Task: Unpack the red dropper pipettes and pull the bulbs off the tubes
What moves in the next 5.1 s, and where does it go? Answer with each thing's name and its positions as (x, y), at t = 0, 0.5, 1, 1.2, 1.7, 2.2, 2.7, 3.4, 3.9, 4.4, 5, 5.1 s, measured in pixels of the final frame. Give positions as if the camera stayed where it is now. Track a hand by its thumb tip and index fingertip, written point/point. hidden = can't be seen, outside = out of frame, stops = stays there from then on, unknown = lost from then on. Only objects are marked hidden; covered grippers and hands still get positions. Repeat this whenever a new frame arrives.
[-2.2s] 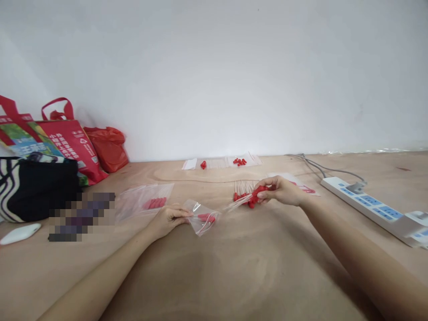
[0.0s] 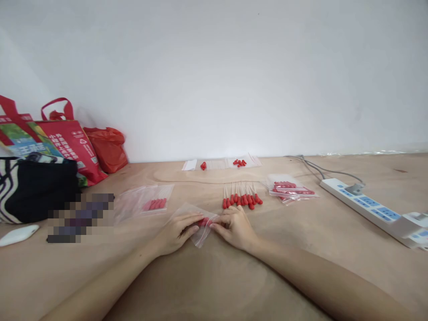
clear zip bag: (197, 222) (197, 223) (200, 224) (200, 224) (196, 219) (194, 214) (196, 218) (196, 220) (188, 229) (131, 199) (131, 204) (131, 204)
small bunch of red dropper pipettes: (203, 221) (205, 224) (211, 227) (217, 229) (236, 219) (246, 184) (230, 198) (220, 199) stops
clear zip bag: (157, 198) (157, 198) (157, 198) (157, 198) (157, 198) (157, 198) (157, 198) (157, 198) (157, 198) (157, 198) (166, 197) (173, 198)
left hand: (197, 227)/(206, 218) (198, 226)/(205, 210) (192, 233)/(197, 211) (191, 237)/(197, 211) (190, 231)/(198, 228) (185, 228)/(193, 231) (190, 241)/(201, 222) (190, 240)/(198, 219) (200, 220)/(197, 212) (129, 192)/(119, 194) (174, 210)/(172, 200) (183, 209)/(181, 199)
right hand: (212, 225)/(212, 225) (209, 230)/(214, 225) (215, 234)/(218, 230) (222, 234)/(223, 231) (243, 224)/(242, 224) (247, 185)/(242, 184) (231, 203)/(231, 202) (212, 251)/(208, 234) (218, 253)/(209, 240) (219, 247)/(211, 236) stops

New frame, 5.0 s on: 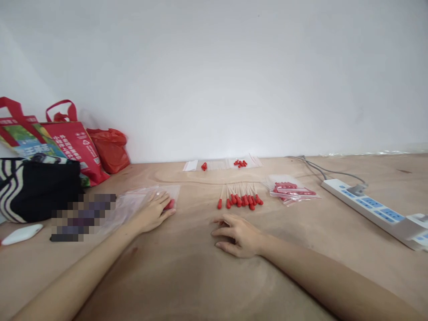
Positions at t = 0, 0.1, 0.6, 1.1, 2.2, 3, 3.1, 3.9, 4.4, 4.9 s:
clear zip bag: (167, 197) (174, 198) (199, 205) (197, 205) (200, 214) (201, 215) (201, 215) (201, 214) (201, 214) (201, 219)
left hand: (175, 210)/(173, 200) (184, 209)/(182, 199) (198, 226)/(201, 213) (200, 219)/(199, 224) (217, 231)/(215, 234) (218, 236)/(214, 235) (218, 236)/(214, 235) (219, 235)/(214, 235) (219, 236)/(214, 234) (219, 227)/(215, 231)
right hand: (219, 249)/(213, 239) (219, 249)/(213, 238) (220, 236)/(217, 230) (222, 229)/(218, 225) (222, 227)/(221, 223) (222, 227)/(220, 227) (222, 226)/(221, 227) (224, 225)/(222, 226) (224, 228)/(221, 223) (224, 222)/(224, 225)

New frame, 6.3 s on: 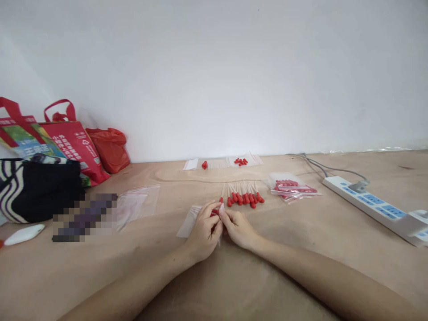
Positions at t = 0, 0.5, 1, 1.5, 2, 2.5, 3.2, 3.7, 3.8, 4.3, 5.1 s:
clear zip bag: (199, 221) (199, 223) (208, 229) (210, 230) (209, 229) (208, 229) (210, 228) (204, 237) stops
bunch of red dropper pipettes: hidden hidden (212, 230) (213, 230) (214, 226) (217, 225) (223, 215) (239, 171) (224, 179) (211, 198) (218, 197)
left hand: (221, 220)/(224, 230) (212, 220)/(213, 232) (207, 240)/(214, 217) (207, 236)/(210, 221) (207, 229)/(208, 222) (207, 229)/(208, 223) (205, 228)/(208, 222) (206, 201)/(205, 199) (209, 192)/(206, 195) (211, 192)/(211, 194) (210, 199)/(208, 196)
right hand: (218, 210)/(219, 226) (220, 219)/(225, 233) (230, 223)/(231, 220) (225, 246)/(226, 232) (216, 241)/(214, 223) (217, 233)/(216, 222) (227, 217)/(225, 211) (242, 173)/(240, 169) (228, 182)/(222, 178) (212, 203)/(207, 194) (227, 229)/(226, 229)

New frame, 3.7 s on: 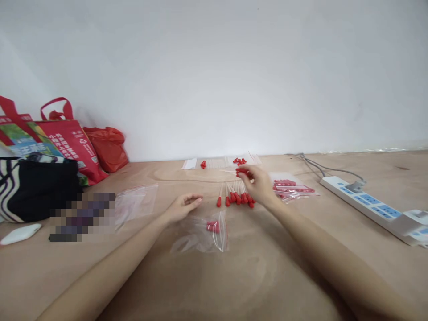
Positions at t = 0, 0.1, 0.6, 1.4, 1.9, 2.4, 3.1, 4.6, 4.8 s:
bunch of red dropper pipettes: (237, 171) (222, 179) (209, 198) (215, 197) stops
small bunch of red dropper pipettes: (209, 226) (209, 226) (209, 226) (209, 226) (208, 230) (220, 228) (237, 230) (247, 186) (231, 185)
left hand: (204, 201)/(203, 199) (207, 192)/(205, 195) (210, 192)/(209, 194) (208, 199)/(206, 196) (205, 245)/(213, 220) (204, 246)/(212, 219) (203, 250)/(212, 224) (197, 227)/(200, 220) (192, 223)/(191, 217)
right hand: (240, 173)/(238, 169) (226, 182)/(220, 178) (210, 203)/(205, 193) (225, 229)/(224, 229) (211, 240)/(211, 226) (225, 235)/(227, 227) (242, 238)/(236, 234) (252, 191)/(250, 187) (232, 187)/(225, 185)

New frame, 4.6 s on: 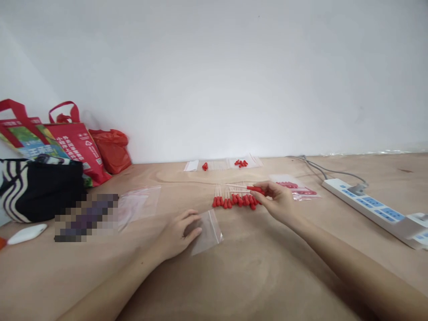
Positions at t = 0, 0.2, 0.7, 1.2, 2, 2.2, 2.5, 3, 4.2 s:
clear zip bag: (202, 233) (198, 237) (196, 233) (176, 224) (145, 209) stops
small bunch of red dropper pipettes: (249, 188) (234, 187) (226, 196) (226, 197) hidden hidden hidden hidden hidden
zip bag of red dropper pipettes: (286, 183) (286, 183) (286, 183) (286, 183) (286, 183) (286, 183) (286, 183) (281, 184) (271, 174)
left hand: (200, 229)/(203, 221) (195, 224)/(194, 218) (191, 221)/(187, 224) unknown
right hand: (255, 193)/(253, 188) (235, 189)/(228, 187) (220, 205)/(220, 203) (225, 212)/(223, 205) (237, 209)/(235, 199) (235, 205)/(235, 199) (240, 201)/(241, 196) (277, 184)/(288, 181) (274, 171)/(275, 171)

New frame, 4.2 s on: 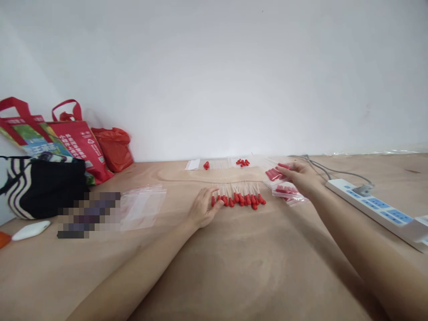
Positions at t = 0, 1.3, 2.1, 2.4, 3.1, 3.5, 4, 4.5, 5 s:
zip bag of red dropper pipettes: (273, 173) (216, 244) (215, 245) (215, 245) stops
left hand: (220, 201)/(219, 189) (235, 223)/(242, 224) (237, 228)/(238, 230) (237, 228)/(237, 230) (238, 230)/(239, 234) (238, 229)/(235, 234) (237, 230)/(232, 234) (234, 227)/(230, 233) (231, 225)/(231, 232)
right hand: (276, 171)/(277, 171) (235, 232)/(239, 207) (238, 232)/(238, 207) (240, 235)/(237, 209) (234, 239)/(236, 213) (234, 238)/(235, 213) (235, 237)/(234, 215) (242, 234)/(236, 214) (241, 233)/(237, 215)

